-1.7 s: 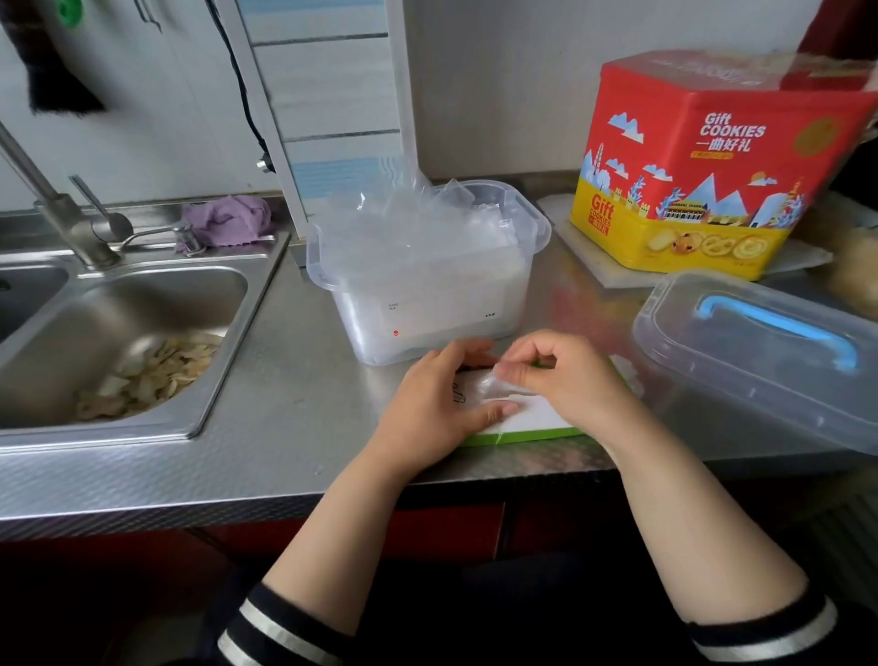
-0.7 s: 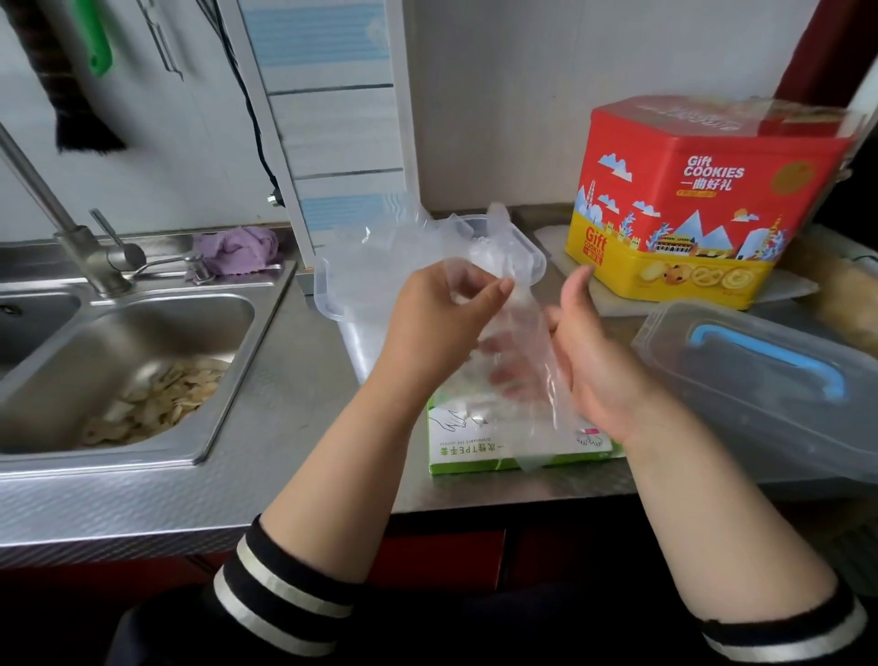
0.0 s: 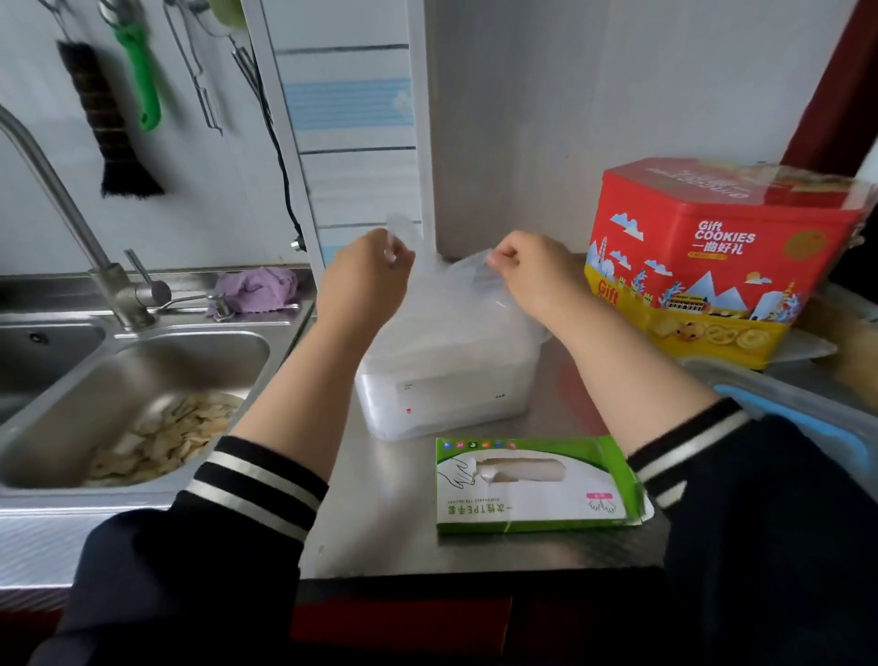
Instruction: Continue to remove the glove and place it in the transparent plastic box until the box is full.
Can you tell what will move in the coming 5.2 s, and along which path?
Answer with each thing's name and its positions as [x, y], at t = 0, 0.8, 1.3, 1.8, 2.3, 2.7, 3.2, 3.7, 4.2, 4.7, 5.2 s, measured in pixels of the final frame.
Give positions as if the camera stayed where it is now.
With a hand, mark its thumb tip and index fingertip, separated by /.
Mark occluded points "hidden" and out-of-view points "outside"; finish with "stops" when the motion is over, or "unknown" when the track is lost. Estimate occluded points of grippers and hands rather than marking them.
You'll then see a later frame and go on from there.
green and white glove carton: [538, 485] [538, 485] [528, 504] [539, 501] [542, 492] [523, 484] [523, 484] [523, 484] [523, 484] [523, 484] [532, 501]
clear disposable glove: [450, 291] [437, 316] [437, 316] [437, 316] [437, 316] hidden hidden hidden hidden hidden hidden
clear disposable glove: hidden hidden hidden [498, 470] [568, 410] [541, 446] [466, 404] [446, 307] [444, 309] [457, 328] [457, 328]
left hand: [403, 247]/[398, 255] [331, 260]/[349, 241] [508, 456]/[499, 417] [525, 487]/[508, 437] [524, 491]/[505, 432] [533, 399]/[500, 334] [479, 299]/[457, 329] [387, 243]/[386, 255] [402, 246]/[396, 241] [435, 266]/[441, 274] [514, 447]/[505, 417]
right hand: [492, 254]/[496, 264] [499, 265]/[480, 267] [483, 484]/[487, 469] [509, 451]/[504, 452] [616, 347]/[582, 347] [559, 374]/[519, 366] [455, 499]/[505, 351] [503, 260]/[517, 231] [487, 273]/[489, 254] [526, 288]/[527, 275] [492, 457]/[481, 458]

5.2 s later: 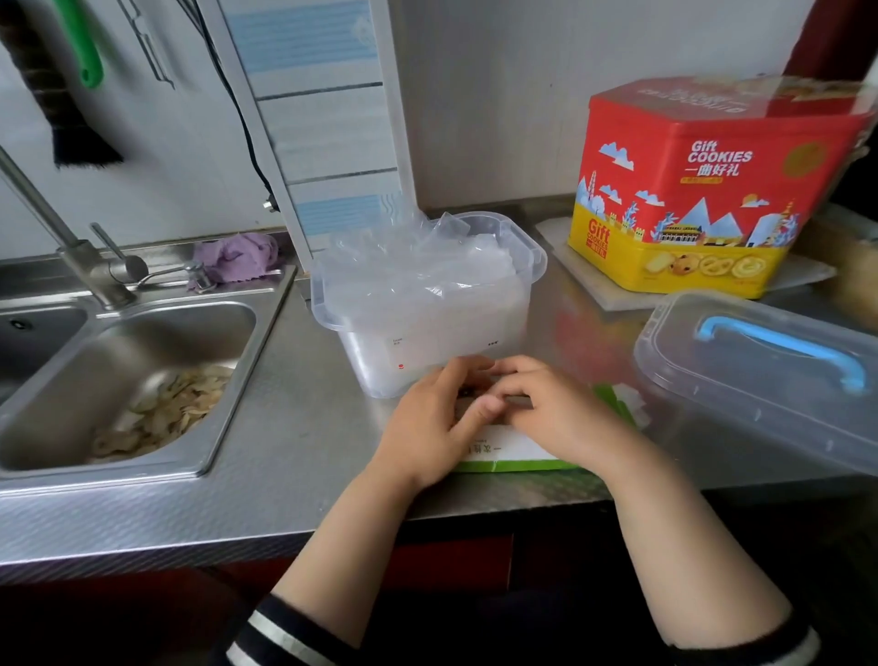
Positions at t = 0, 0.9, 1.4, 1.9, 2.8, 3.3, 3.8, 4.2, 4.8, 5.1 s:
green and white glove carton: [521, 444] [539, 437] [526, 430] [526, 430] [526, 430] [526, 430] [526, 430] [526, 430] [538, 436] [524, 433]
clear disposable glove: hidden [564, 343] hidden [532, 309] [414, 238] [420, 239] [419, 262] [419, 262] [419, 262] hidden
clear disposable glove: hidden hidden hidden hidden [484, 408] [484, 408] [484, 408] [496, 391] [521, 355] [532, 340]
left hand: [503, 394]/[495, 366] [505, 412]/[484, 409] [428, 253]/[547, 308] [500, 320]/[490, 267] [370, 206]/[349, 177] [433, 264]/[426, 284] [402, 260]/[412, 262] [504, 369]/[508, 342] [521, 419]/[503, 387] [542, 344]/[494, 273]
right hand: [484, 406]/[473, 409] [623, 269]/[596, 262] [524, 259]/[506, 214] [562, 203]/[530, 246] [497, 235]/[474, 203] [479, 259]/[474, 252] [504, 211]/[496, 208] [482, 404]/[497, 412] [529, 248]/[509, 275] [533, 220]/[511, 251]

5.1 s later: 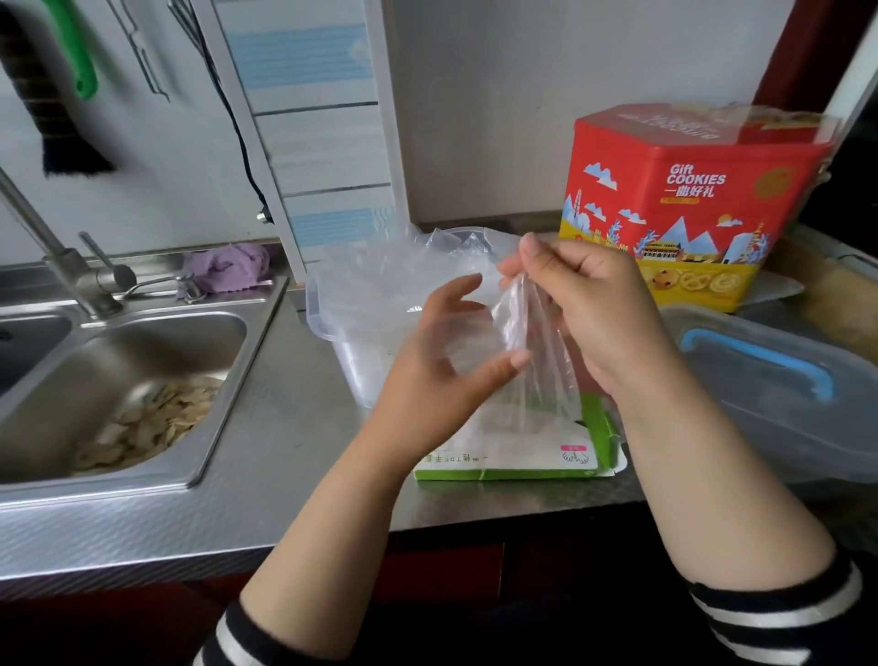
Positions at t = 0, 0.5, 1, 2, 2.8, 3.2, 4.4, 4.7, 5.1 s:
clear disposable glove: [524, 350] [451, 252] [411, 272] [416, 291] [416, 291] [416, 291] hidden hidden hidden
clear disposable glove: hidden [473, 422] [473, 422] hidden [498, 407] [542, 327] [428, 239] [398, 271] [420, 269]
left hand: [533, 354]/[486, 285] [406, 213]/[404, 221] [358, 236]/[349, 231] [489, 388]/[478, 349] [506, 439]/[491, 392] [483, 374]/[472, 334] [364, 229]/[353, 202] [295, 262]/[290, 214] [381, 253]/[388, 284]
right hand: [524, 236]/[503, 265] [493, 282]/[509, 243] [464, 227]/[473, 196] [466, 416]/[481, 422] [490, 357]/[505, 357] [584, 274]/[566, 274] [490, 216]/[500, 193] [463, 238]/[474, 185] [460, 252]/[473, 230]

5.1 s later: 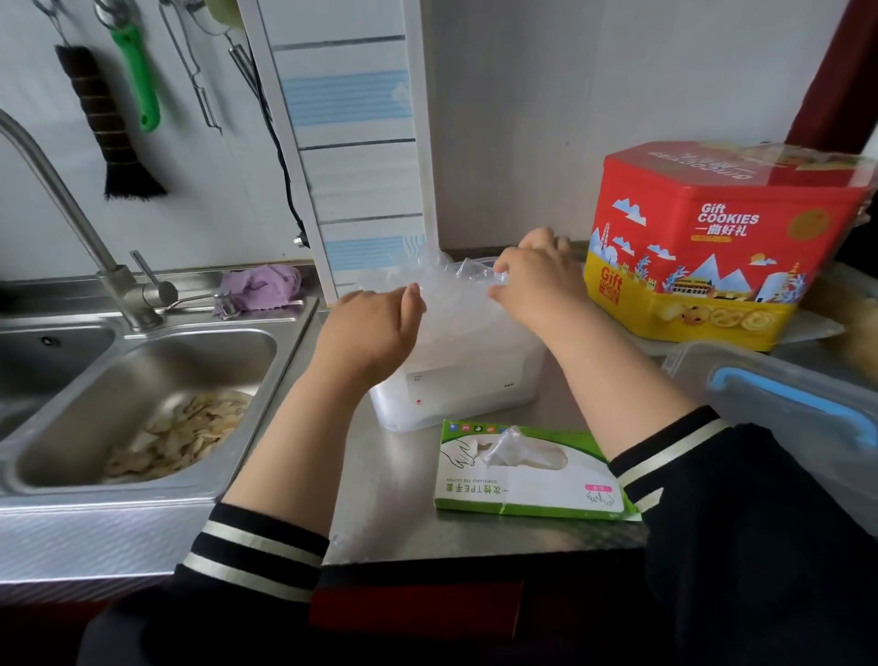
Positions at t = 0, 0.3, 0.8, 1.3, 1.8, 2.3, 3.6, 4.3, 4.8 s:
green and white glove carton: [534, 470] [534, 470] [550, 485] [546, 481] [535, 474] stops
clear disposable glove: [450, 299] [446, 318] [446, 318] [446, 318] hidden hidden hidden hidden hidden
clear disposable glove: [508, 446] [508, 446] [509, 439] [525, 385] [492, 365] [508, 357] [429, 298] [443, 318] hidden
clear disposable glove: hidden hidden hidden hidden hidden [486, 382] [293, 366] [385, 271] [435, 299]
left hand: [414, 284]/[418, 312] [454, 333]/[451, 342] [523, 462]/[504, 414] [523, 451]/[502, 402] [486, 325]/[474, 357] [453, 321]/[460, 358] [266, 270]/[279, 296] [303, 194]/[309, 217] [346, 258]/[369, 231]
right hand: [489, 283]/[502, 262] [493, 324]/[510, 358] [508, 411]/[513, 430] [564, 317]/[549, 346] [496, 384]/[507, 314] [556, 333]/[537, 347] [449, 314]/[492, 272] [442, 234]/[450, 212] [513, 274]/[496, 279]

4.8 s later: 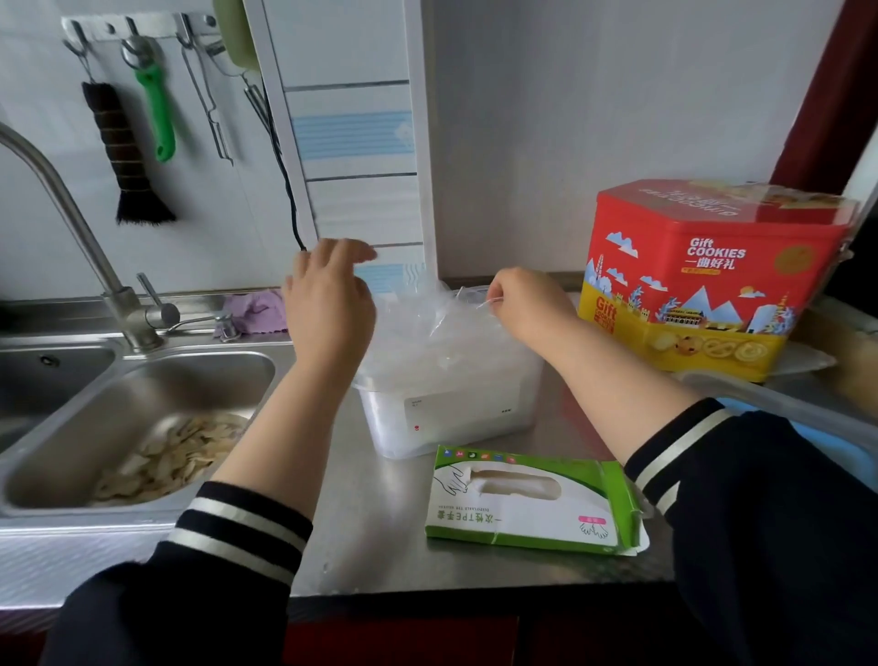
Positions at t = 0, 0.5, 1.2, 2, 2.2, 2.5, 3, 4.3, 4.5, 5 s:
green and white glove carton: [532, 500] [532, 500] [539, 518] [518, 505] [527, 503] [534, 497] stops
clear disposable glove: [432, 323] [457, 349] [457, 349] [457, 349] [457, 349] [457, 349] hidden hidden hidden hidden
clear disposable glove: hidden hidden [490, 479] [507, 456] [566, 458] [595, 462] [561, 368] [447, 320] [446, 321] [415, 332]
left hand: [348, 282]/[370, 258] [429, 306]/[419, 331] [527, 497]/[515, 452] [507, 472]/[488, 470] [514, 470]/[488, 461] [562, 494]/[516, 389] [546, 331]/[554, 341] [390, 302]/[389, 310] [383, 321]/[383, 326] [335, 273]/[325, 265]
right hand: [509, 301]/[493, 306] [518, 288]/[512, 292] [497, 482]/[502, 489] [550, 420]/[537, 415] [628, 432]/[604, 417] [626, 433]/[607, 432] [540, 432]/[563, 412] [491, 271]/[503, 274] [503, 270]/[501, 255] [455, 314]/[470, 342]

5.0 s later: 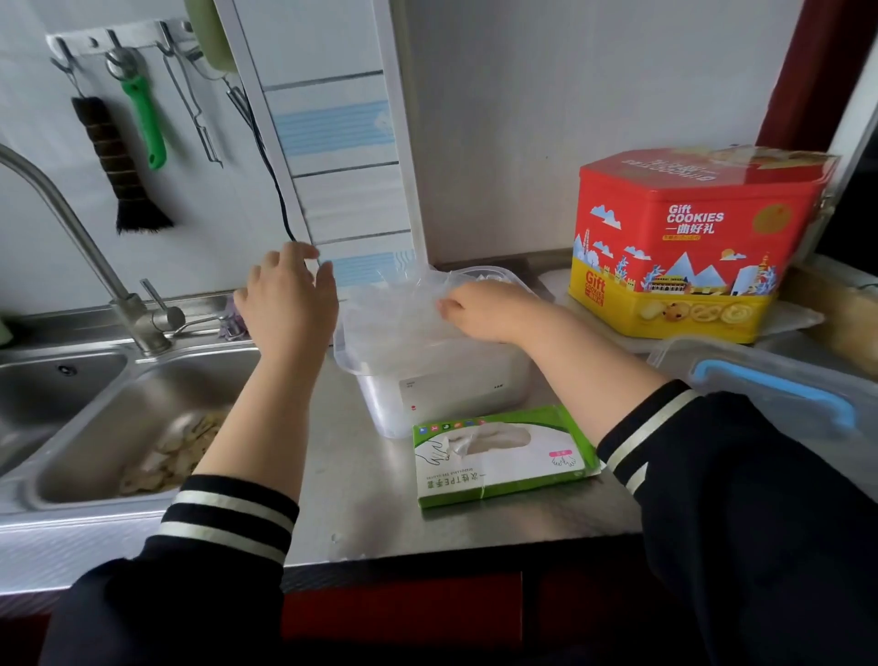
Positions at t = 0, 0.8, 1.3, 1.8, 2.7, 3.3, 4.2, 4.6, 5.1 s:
green and white glove carton: [503, 455] [523, 464] [503, 457] [503, 457] [503, 457] [496, 468] [497, 461] stops
clear disposable glove: [405, 316] [425, 319] hidden hidden hidden hidden hidden hidden hidden
clear disposable glove: [462, 442] [489, 398] [504, 386] [465, 328] [435, 316] [435, 316] hidden hidden hidden
clear disposable glove: hidden hidden hidden hidden hidden hidden [498, 370] [448, 334] [422, 303]
left hand: [323, 264]/[314, 257] [507, 458]/[481, 416] [493, 349]/[446, 285] [439, 257]/[438, 261] [426, 285]/[422, 296] [508, 460]/[475, 389] [510, 356]/[473, 294] [460, 257]/[443, 292] [372, 281]/[374, 271]
right hand: [442, 296]/[459, 322] [489, 354]/[487, 380] [500, 327]/[491, 353] [495, 308]/[498, 279] [482, 264]/[490, 243] [474, 431]/[476, 440] [499, 310]/[484, 339] [462, 363]/[477, 284] [467, 259]/[470, 263]

